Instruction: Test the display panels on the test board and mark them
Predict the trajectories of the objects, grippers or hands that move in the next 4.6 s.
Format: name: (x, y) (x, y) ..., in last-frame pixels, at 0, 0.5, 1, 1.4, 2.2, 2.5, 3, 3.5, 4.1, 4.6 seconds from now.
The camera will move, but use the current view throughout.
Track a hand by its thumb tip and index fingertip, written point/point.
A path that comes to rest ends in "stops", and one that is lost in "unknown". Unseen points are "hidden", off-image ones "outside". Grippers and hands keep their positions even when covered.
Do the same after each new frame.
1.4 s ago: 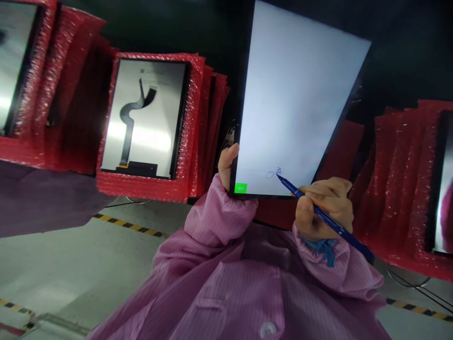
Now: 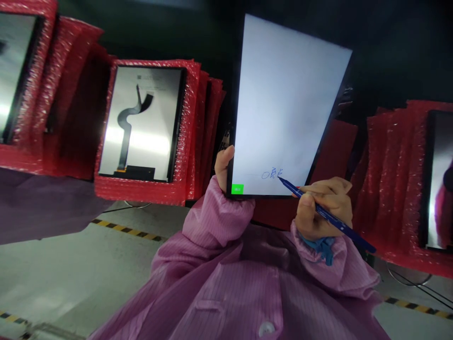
display panel with black flex cable: (282, 110) (281, 114) (276, 144) (296, 159) (300, 161) (299, 162) (303, 161) (309, 160) (313, 169) (311, 170)
blue marker pen: (327, 214) (350, 226) (358, 153) (379, 171) hidden hidden hidden (383, 136) (376, 161) (376, 161)
blue marker cap: hidden hidden hidden (347, 169) (337, 154) (337, 157) (360, 169) hidden hidden hidden
left hand: (220, 138)/(251, 131) (221, 140)/(253, 131) (264, 143)/(281, 148) (309, 156)/(316, 117) (336, 164)/(322, 158) (333, 165)/(323, 157) (341, 167)/(332, 161) (336, 155)/(329, 103) (337, 160)/(349, 110) (250, 176)/(260, 168)
right hand: (304, 192)/(303, 201) (332, 204)/(324, 194) (355, 173)/(338, 161) (345, 176)/(353, 166) unknown

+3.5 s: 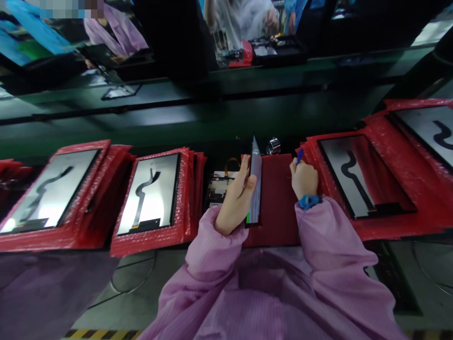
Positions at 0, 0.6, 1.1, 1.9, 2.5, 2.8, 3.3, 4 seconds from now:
display panel with black flex cable: (255, 183) (264, 188) (266, 189) (275, 189) (269, 193) stops
blue marker pen: (299, 159) (297, 173) (297, 173) (297, 173) (297, 173) (297, 173) (297, 173) hidden
orange flex cable: (231, 162) (231, 162) (231, 162) (231, 162) (231, 162) (231, 176) (228, 167) (224, 159)
left hand: (256, 176)/(250, 154) (265, 179)/(261, 155) (227, 205)/(234, 198) (246, 219)/(243, 200) (241, 218)/(248, 202) (234, 188)/(238, 187) (239, 183)/(239, 189) (239, 200)/(232, 184)
right hand: (293, 161)/(294, 168) (283, 142)/(288, 131) (261, 140)/(260, 133) (275, 152)/(279, 141) (283, 168)/(279, 162) (242, 178)/(244, 183) (247, 186)/(248, 188) (273, 160)/(269, 162)

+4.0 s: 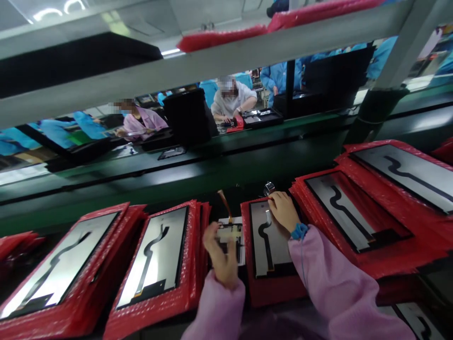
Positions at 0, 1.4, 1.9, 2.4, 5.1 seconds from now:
display panel with black flex cable: (273, 238) (254, 215) outside hidden hidden
red bubble wrap sleeve: (274, 251) (252, 215) outside hidden hidden
left hand: (243, 246)/(235, 229) (236, 258)/(228, 233) outside unknown
right hand: (270, 201)/(267, 202) (324, 180)/(313, 173) (285, 192)/(279, 191) (280, 193)/(275, 194) unknown

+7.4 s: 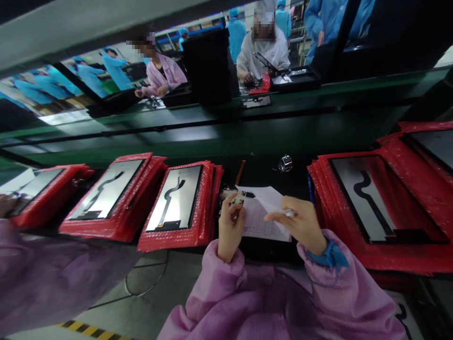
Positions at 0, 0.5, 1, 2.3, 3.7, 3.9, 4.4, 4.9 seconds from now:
white paper record form: (263, 213) (292, 208) (293, 205) (298, 201) stops
white pen: (289, 213) (355, 217) (356, 238) (267, 186) (272, 209) stops
left hand: (245, 209)/(238, 196) (249, 222)/(257, 211) (301, 234)/(296, 210) (281, 237)/(284, 225) (265, 227)/(260, 217) stops
right hand: (268, 212)/(294, 220) (339, 218)/(350, 215) (347, 216)/(351, 244) (256, 183)/(258, 186) (256, 203)/(261, 210) stops

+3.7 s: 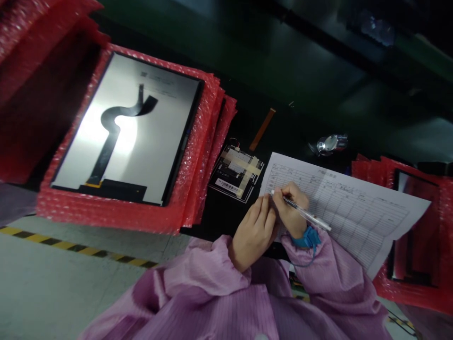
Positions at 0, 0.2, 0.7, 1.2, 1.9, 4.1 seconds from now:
white paper record form: (336, 210) (336, 210) (336, 210) (336, 210) (336, 210) (334, 220)
white pen: (301, 210) (302, 210) (302, 210) (302, 211) (304, 210) outside
right hand: (276, 188)/(281, 201) (277, 188)/(281, 201) (277, 189)/(282, 201) (277, 189)/(282, 202) (279, 189)/(284, 202) (351, 317)/(334, 261)

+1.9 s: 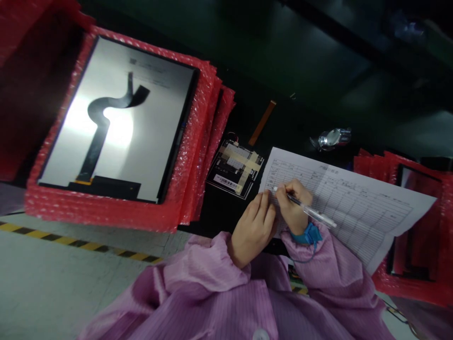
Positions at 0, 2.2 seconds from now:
white paper record form: (338, 207) (335, 216)
white pen: (304, 207) outside
right hand: (279, 185)/(284, 199) (352, 315)/(336, 259)

